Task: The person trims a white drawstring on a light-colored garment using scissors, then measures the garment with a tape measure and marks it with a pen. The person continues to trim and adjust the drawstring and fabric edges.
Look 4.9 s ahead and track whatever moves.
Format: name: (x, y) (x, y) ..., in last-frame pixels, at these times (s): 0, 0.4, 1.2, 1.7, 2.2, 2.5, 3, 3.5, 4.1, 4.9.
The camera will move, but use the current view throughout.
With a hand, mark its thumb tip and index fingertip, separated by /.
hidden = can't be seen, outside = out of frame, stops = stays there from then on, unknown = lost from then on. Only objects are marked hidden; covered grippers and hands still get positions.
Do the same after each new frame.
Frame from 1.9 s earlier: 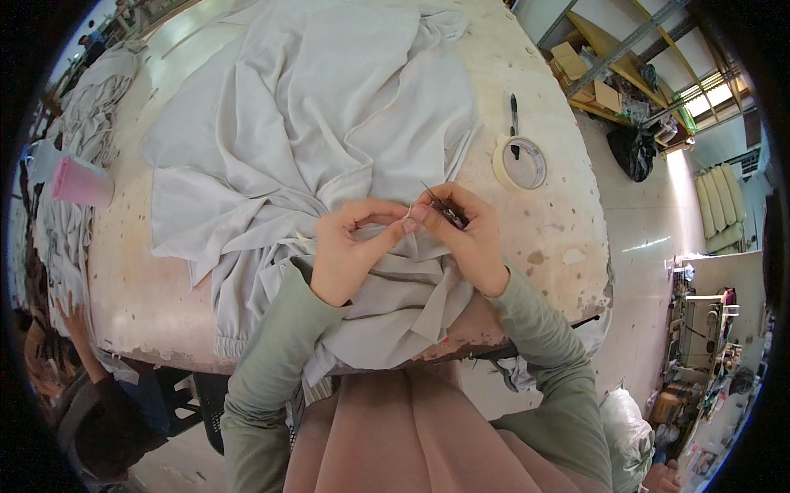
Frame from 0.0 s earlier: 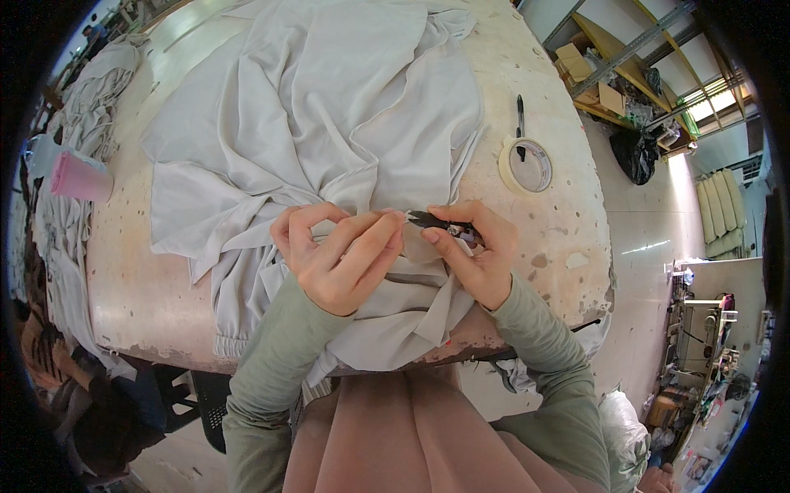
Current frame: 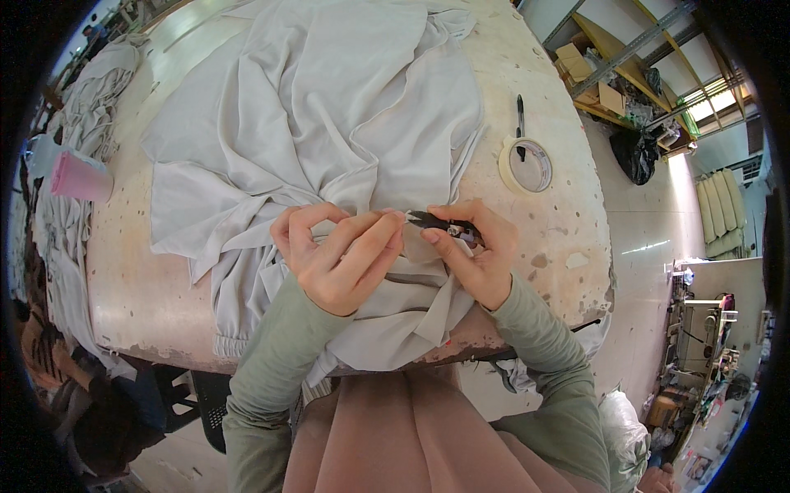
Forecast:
black thread snips: (442, 224) (443, 217) (442, 219) (442, 219) (464, 204) (455, 218) (456, 196) (437, 215) (435, 219) (432, 220)
left hand: (385, 234)/(391, 215) (386, 228)/(391, 209) (383, 229)/(389, 211) (385, 229)/(391, 211) (421, 232)/(418, 213) (416, 228)/(416, 217) (405, 215)/(410, 215) (391, 206)/(398, 209) stops
right hand: (428, 232)/(436, 210) (428, 225)/(437, 204) (429, 228)/(434, 208) (429, 225)/(435, 209) (439, 204)/(430, 196) (428, 215)/(426, 213) (439, 198)/(437, 191) (424, 220)/(427, 209) (419, 225)/(421, 213) (418, 218)/(422, 209)

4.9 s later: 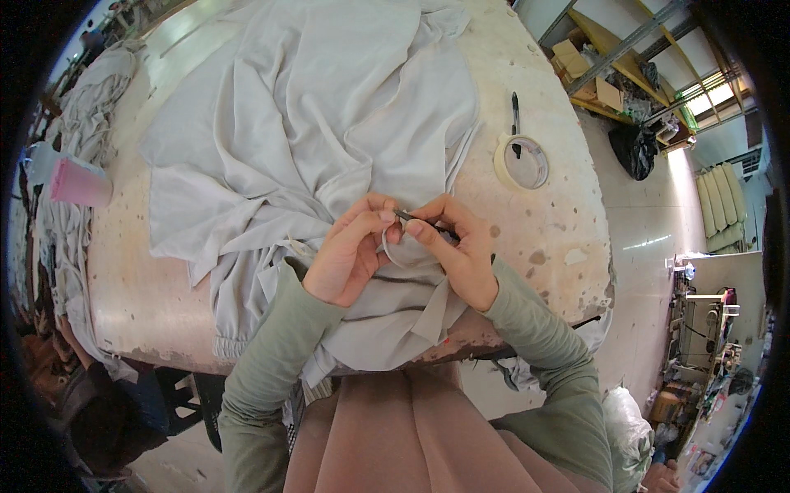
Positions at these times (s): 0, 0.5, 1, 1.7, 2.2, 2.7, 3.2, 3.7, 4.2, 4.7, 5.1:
light grey drawstring trousers: (339, 197) (330, 205) (295, 195) (259, 184) (262, 196) (277, 266) (313, 263) (300, 217) (315, 238) (304, 253) (293, 243)
black thread snips: (427, 224) (579, 158) (568, 177) stops
left hand: (384, 214)/(392, 212) (215, 151)/(216, 138) (299, 296)/(283, 275) (157, 313)/(176, 284) (150, 370)/(140, 334) (183, 409)/(179, 377) (208, 381)/(214, 379) (373, 246)/(376, 235) (326, 225)/(321, 215) (190, 198)/(190, 189) (177, 153)/(187, 149)
right hand: (412, 223)/(416, 213) (573, 161)/(582, 158) (435, 212)/(433, 187) (496, 170)/(507, 132) (451, 185)/(461, 144) (535, 290)/(526, 265) (475, 273)/(475, 249) (370, 262)/(373, 248) (418, 271)/(423, 266) (437, 275)/(436, 273) (439, 262)/(438, 268)

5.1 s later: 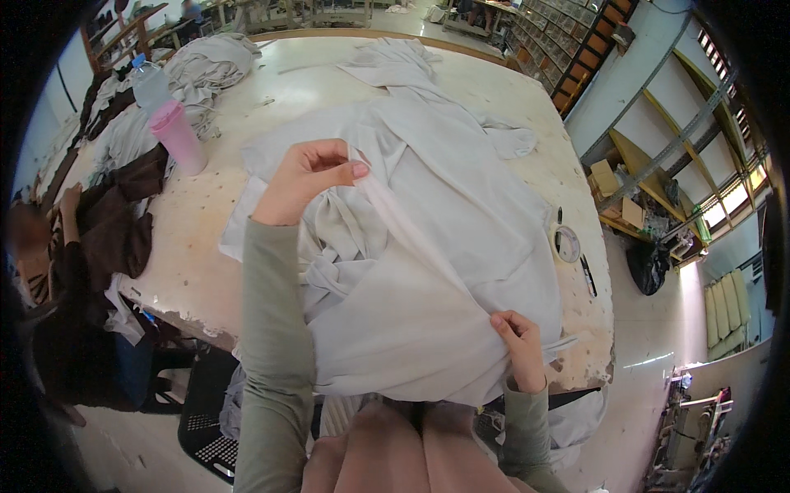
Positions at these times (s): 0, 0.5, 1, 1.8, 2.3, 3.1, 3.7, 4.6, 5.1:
light grey drawstring trousers: (389, 277) (395, 275) (400, 271) (424, 309) (426, 274) (416, 282) (403, 286) (418, 239) (414, 246)
left hand: (359, 170)/(359, 171) (375, 153)/(386, 160) (390, 163)/(395, 151) (460, 229)/(489, 204) (464, 204)/(475, 199) (294, 108)/(304, 105) (179, 150)/(184, 146) (371, 197)/(371, 209) (402, 217)/(403, 191)
right hand: (494, 319)/(489, 325) (494, 327)/(489, 330) (498, 340)/(497, 342) (495, 336)/(493, 338) (496, 337)/(493, 340) (507, 341)/(504, 344) (536, 330)/(535, 330) (522, 259)/(524, 257) (500, 264)/(502, 260)

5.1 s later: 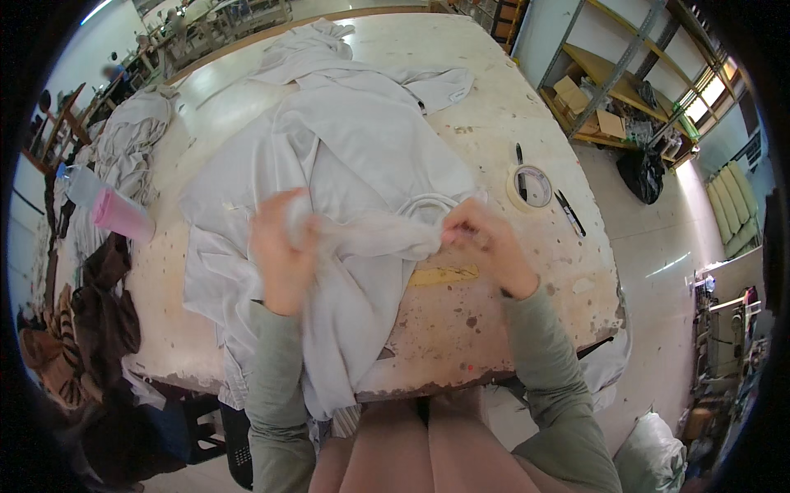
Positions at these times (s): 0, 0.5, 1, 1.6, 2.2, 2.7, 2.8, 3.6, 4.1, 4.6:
light grey drawstring trousers: (339, 253) (334, 254) (330, 256) (324, 253) (301, 251) (312, 285) (323, 264) (276, 268) (321, 280) (360, 290)
left hand: (320, 225)/(311, 197) (331, 239)/(330, 244) (315, 235)/(314, 244) (291, 313)/(310, 316) (395, 281)/(407, 259) (346, 255)/(346, 246) (331, 241)/(327, 236) (340, 227)/(346, 211) (315, 254)/(312, 239) (321, 264)/(319, 250)
right hand: (445, 240)/(447, 234) (441, 250)/(445, 241) (454, 242)/(453, 235) (442, 253)/(435, 245) (418, 297)/(416, 283) (455, 247)/(452, 235) (469, 244)/(470, 233) (452, 219)/(469, 175) (489, 215)/(455, 202) (587, 173)/(576, 175)

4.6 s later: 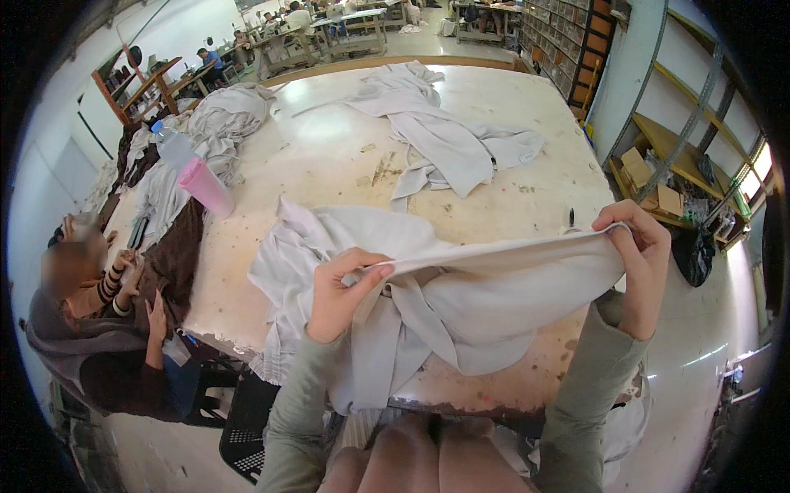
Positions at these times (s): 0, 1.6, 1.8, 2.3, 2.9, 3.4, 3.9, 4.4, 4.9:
light grey drawstring trousers: (413, 296) (394, 298) (391, 309) (396, 303) (386, 316) (390, 305) (396, 307) (411, 304) (416, 304)
left hand: (385, 272)/(387, 261) (372, 336)/(372, 326) (348, 333)/(349, 323) (356, 339)/(349, 323) (369, 316)/(372, 302) (309, 284)/(304, 253) (303, 287)/(297, 265) (294, 307)/(288, 297) (318, 339)/(316, 325)
right hand: (611, 233)/(601, 233) (410, 325)/(394, 302) (449, 292)/(440, 283) (425, 338)/(419, 300) (469, 284)/(458, 271) (428, 347)/(408, 327) (437, 341)/(423, 331) (570, 199)/(569, 191) (618, 196)/(614, 192)

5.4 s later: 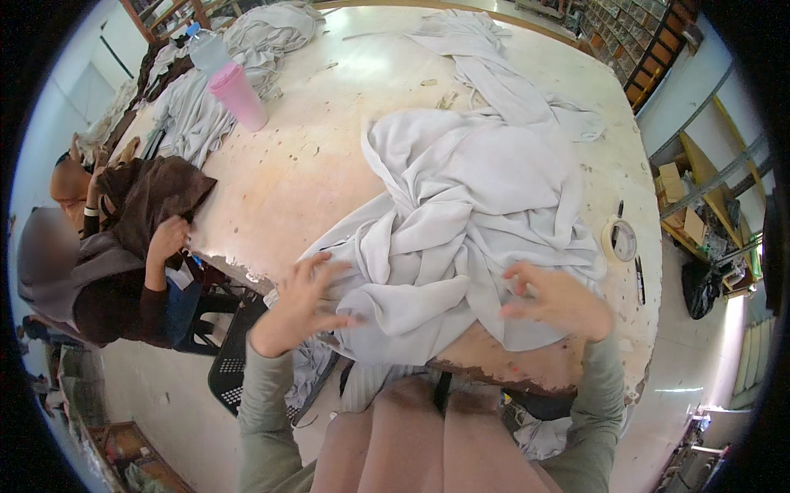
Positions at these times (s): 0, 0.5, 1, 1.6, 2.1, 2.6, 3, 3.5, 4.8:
light grey drawstring trousers: (457, 234) (436, 226) (444, 206) (454, 208) (434, 217) (438, 219) (448, 217) (425, 225) (454, 239)
left hand: (345, 297)/(347, 260) (296, 205)/(299, 198) (427, 321)/(428, 294) (380, 275)/(393, 265) (323, 299)/(318, 278) (379, 341)/(368, 325) (379, 349)/(397, 338) (304, 286)/(295, 251) (305, 174)/(296, 152)
right hand: (528, 296)/(521, 269) (600, 157)/(615, 140) (476, 265)/(467, 253) (417, 289)/(414, 276) (404, 348)/(399, 340) (406, 325)/(397, 314) (401, 299)/(378, 287) (534, 207)/(546, 186) (639, 282)/(651, 262)

